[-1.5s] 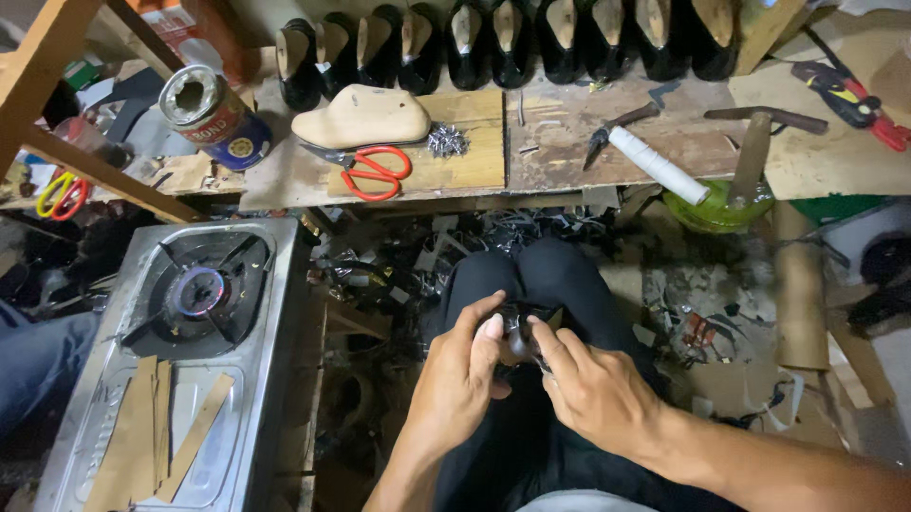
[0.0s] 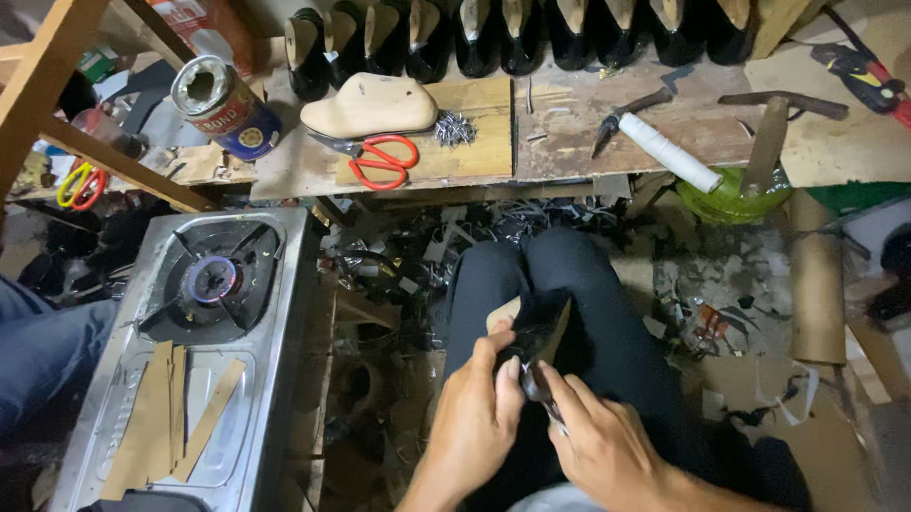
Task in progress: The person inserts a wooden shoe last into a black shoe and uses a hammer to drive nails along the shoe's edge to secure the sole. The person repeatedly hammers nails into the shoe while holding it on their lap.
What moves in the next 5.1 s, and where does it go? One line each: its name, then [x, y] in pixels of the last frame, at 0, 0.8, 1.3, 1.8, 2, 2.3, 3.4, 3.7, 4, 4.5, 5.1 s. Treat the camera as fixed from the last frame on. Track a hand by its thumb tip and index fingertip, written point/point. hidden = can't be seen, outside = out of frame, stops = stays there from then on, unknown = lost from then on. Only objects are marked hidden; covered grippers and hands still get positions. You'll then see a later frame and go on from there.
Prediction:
black shoe on wooden last: [532, 336] [534, 342] [537, 349] [519, 352] [523, 352] [518, 358] [554, 390] stops
pincers with white-wrapped handles: [544, 394] [546, 420] [563, 433] [602, 421] [535, 406] [536, 415] hidden hidden hidden hidden hidden
hammer with white-wrapped handle: [655, 144] [655, 144] [655, 144] [655, 144] [655, 144] [655, 144] [753, 348] [777, 332] [625, 335] [774, 308] [615, 347]
left hand: [514, 359]/[508, 329] [516, 388]/[508, 363] [518, 414]/[508, 375] [478, 368]/[477, 360] [461, 357]/[471, 372] [458, 356]/[471, 365] [525, 278]/[559, 303] [524, 282]/[563, 307] stops
right hand: [556, 422]/[547, 358] [557, 443]/[548, 393] [574, 463]/[569, 456] [569, 426]/[555, 404] [532, 427]/[529, 416] [534, 440]/[549, 439] [695, 391]/[704, 326] [713, 374]/[724, 318] [627, 368]/[637, 340] [707, 358]/[685, 345] [626, 368]/[630, 336]

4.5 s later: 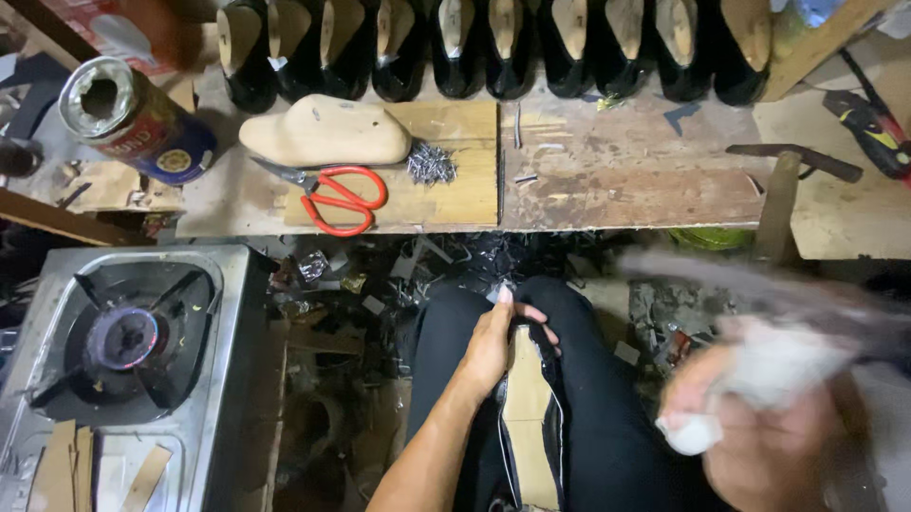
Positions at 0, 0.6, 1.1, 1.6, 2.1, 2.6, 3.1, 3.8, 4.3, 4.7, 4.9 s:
black shoe on wooden last: [530, 410] [533, 409] [528, 429] [499, 442] [488, 432] [480, 428] [469, 394] [528, 399] [515, 422] [535, 446] [541, 448]
pincers with white-wrapped handles: hidden hidden hidden hidden [524, 511] [524, 511] [595, 483] hidden hidden outside outside
hammer with white-wrapped handle: [769, 367] [593, 376] [666, 381] [593, 416] [646, 268] [664, 208] stops
left hand: [501, 293]/[542, 321] [503, 292]/[544, 321] [478, 318]/[532, 332] [435, 342]/[496, 364] [419, 336]/[471, 351] [407, 344]/[463, 348] [381, 299]/[423, 303] [445, 300]/[510, 278] [455, 317]/[505, 329] [536, 462]/[510, 350] [545, 456]/[515, 345]
right hand: [690, 401]/[665, 382] [601, 392]/[605, 358] [650, 417]/[635, 374] [593, 436]/[582, 384] [632, 299]/[646, 266] [580, 402]/[578, 383] [643, 483]/[624, 460] [543, 493]/[580, 448] outside/[558, 490] [531, 432]/[532, 344] [535, 425]/[532, 345]

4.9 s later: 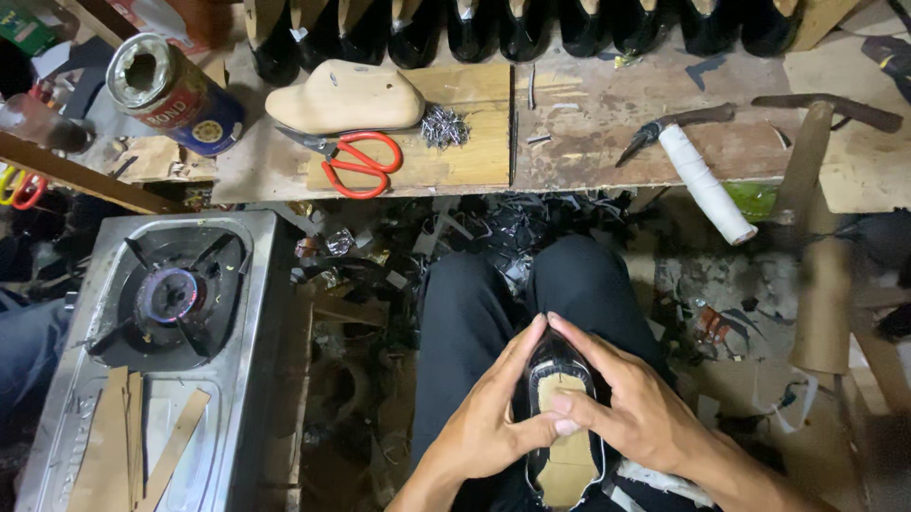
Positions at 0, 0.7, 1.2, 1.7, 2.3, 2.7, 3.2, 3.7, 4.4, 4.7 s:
black shoe on wooden last: [564, 420] [584, 438] [580, 429] [568, 434] [569, 436] [552, 416] [548, 394] [575, 400] [547, 397] [555, 397]
pincers with white-wrapped handles: [641, 481] [641, 481] [641, 481] [641, 481] [641, 481] [641, 481] [638, 486] [634, 406] [609, 350] [541, 143]
left hand: [568, 427]/[538, 318] [573, 460]/[569, 334] [561, 436]/[556, 325] [576, 446]/[545, 324] [564, 421]/[547, 336] [548, 373]/[518, 309] [548, 364]/[498, 288] [585, 386]/[533, 300] [542, 360]/[500, 294] [554, 368]/[511, 297]
right hand: [558, 397]/[556, 319] [617, 395]/[588, 360] [596, 359]/[599, 341] [582, 417]/[560, 347] [571, 412]/[556, 359] [601, 400]/[594, 362] [666, 510]/[642, 466] [660, 437]/[627, 395] [604, 365]/[603, 358] [549, 169]/[556, 148]

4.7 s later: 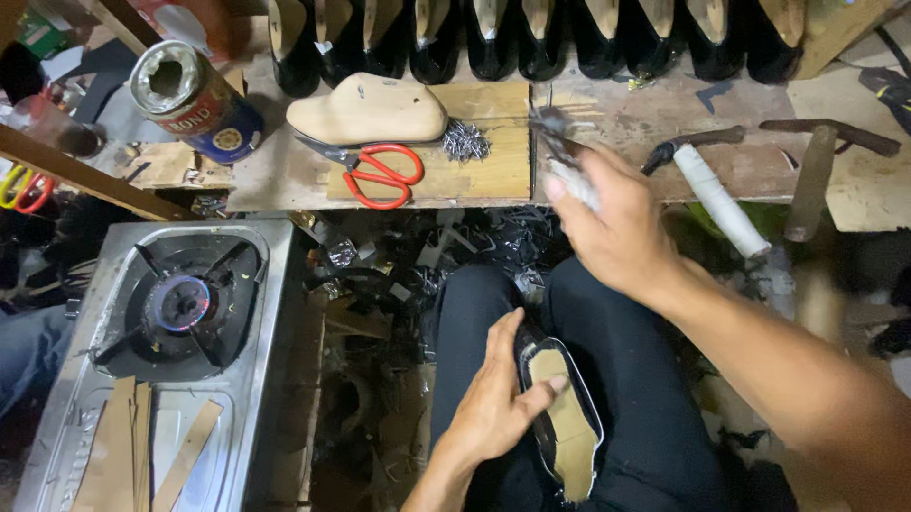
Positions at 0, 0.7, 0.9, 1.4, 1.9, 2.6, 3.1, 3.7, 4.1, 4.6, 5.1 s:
black shoe on wooden last: [559, 410] [593, 429] [613, 429] [641, 444] [663, 463] [600, 401] [576, 402] [593, 394] [591, 386] [581, 386] [582, 412]
pincers with white-wrapped handles: [564, 164] [672, 433] [712, 459] [763, 489] [808, 508] [684, 419] [624, 389] [664, 404] [658, 386] [617, 397] [642, 415]
left hand: [558, 381]/[514, 311] [601, 422]/[562, 333] [624, 449]/[594, 351] [643, 487]/[638, 381] [659, 507]/[667, 400] [611, 418]/[584, 329] [585, 386]/[553, 311] [604, 401]/[576, 322] [602, 390]/[575, 310] [589, 377]/[564, 308] [585, 383]/[559, 319]
right hand: [556, 186]/[562, 167] [678, 455]/[662, 467] [721, 487]/[703, 494] [776, 506]/[760, 496] outside [664, 440]/[641, 404] [608, 409]/[598, 403] [651, 423]/[644, 423] [640, 403]/[632, 406] [599, 407]/[595, 401] [658, 440]/[640, 405]

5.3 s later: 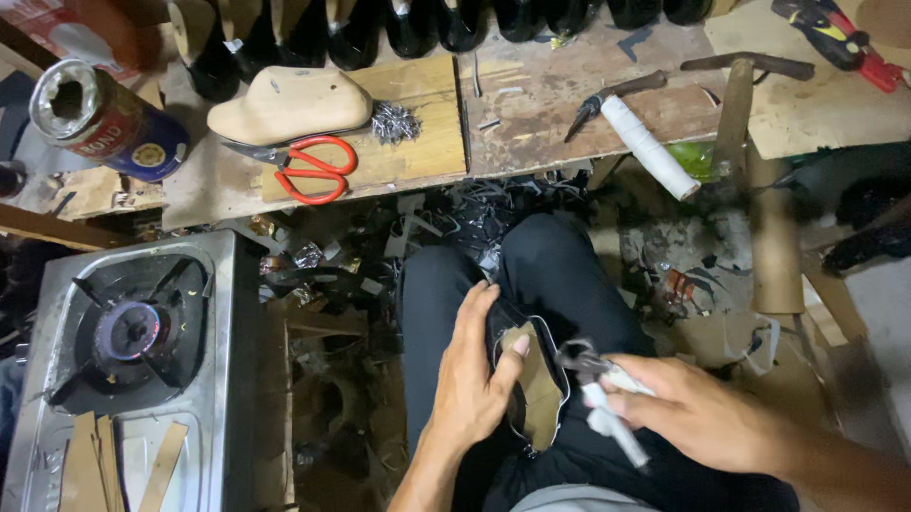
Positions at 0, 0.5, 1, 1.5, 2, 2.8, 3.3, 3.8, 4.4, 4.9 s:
black shoe on wooden last: [530, 378] [536, 388] [524, 386] [530, 381] [561, 372] [562, 466] [569, 468] [550, 407] [583, 328] [588, 335]
pincers with white-wrapped handles: [601, 384] [598, 384] [568, 396] [584, 392] [618, 397] [634, 502] [655, 501] [617, 432] [642, 365] [665, 353]
left hand: [519, 340]/[492, 286] [538, 388]/[516, 319] [521, 380]/[507, 310] [517, 373]/[507, 312] [567, 397]/[545, 315] [544, 482]/[543, 399] [550, 483]/[551, 422] [531, 411]/[530, 365] [580, 383]/[546, 298] [579, 401]/[561, 314]
right hand: [612, 398]/[594, 385] [624, 382]/[590, 396] [558, 408]/[543, 399] [580, 411]/[561, 408] [625, 419]/[599, 409] [647, 495]/[645, 471] [648, 487]/[650, 459] [610, 454]/[605, 436] [648, 376]/[619, 361] [661, 372]/[657, 376]

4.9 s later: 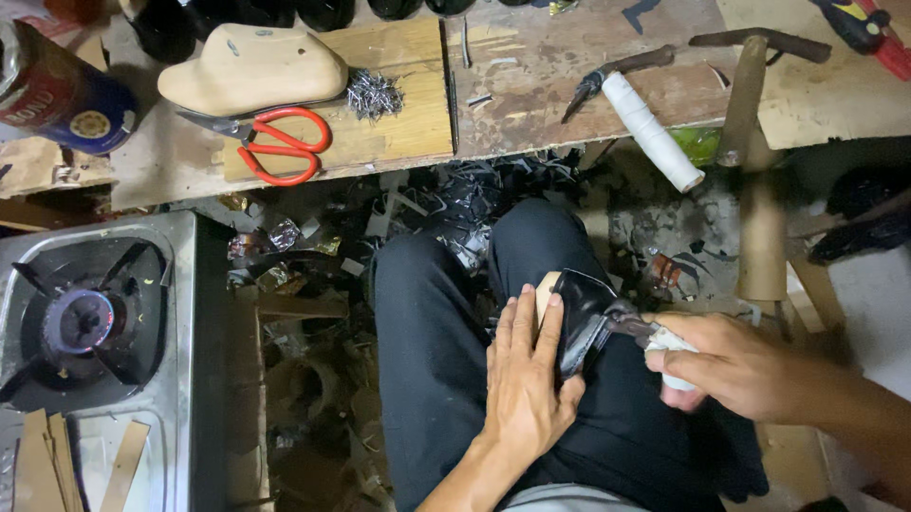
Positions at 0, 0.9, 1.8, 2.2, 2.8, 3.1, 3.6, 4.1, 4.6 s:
black shoe on wooden last: [576, 320] [498, 371] [506, 421] [529, 379] [492, 309] [157, 335] outside [81, 380] [476, 267]
pincers with white-wrapped handles: [652, 338] [573, 401] [573, 496] [582, 431] [593, 354] [570, 331] [565, 326] [549, 339] [523, 344]
left hand: [564, 385]/[550, 298] [500, 390]/[457, 308] [516, 414]/[436, 363] [504, 385]/[473, 323] [462, 381]/[480, 310] [252, 406]/[190, 366] [66, 307]/outside [123, 472]/[30, 427] [431, 316]/[430, 284]
right hand: [647, 358]/[643, 361] [591, 420]/[563, 412] [591, 496]/[592, 474] [629, 462]/[609, 440] [608, 370]/[587, 366] [570, 342]/[562, 343] [565, 333]/[559, 330] [547, 347]/[545, 335] [524, 364]/[512, 360]

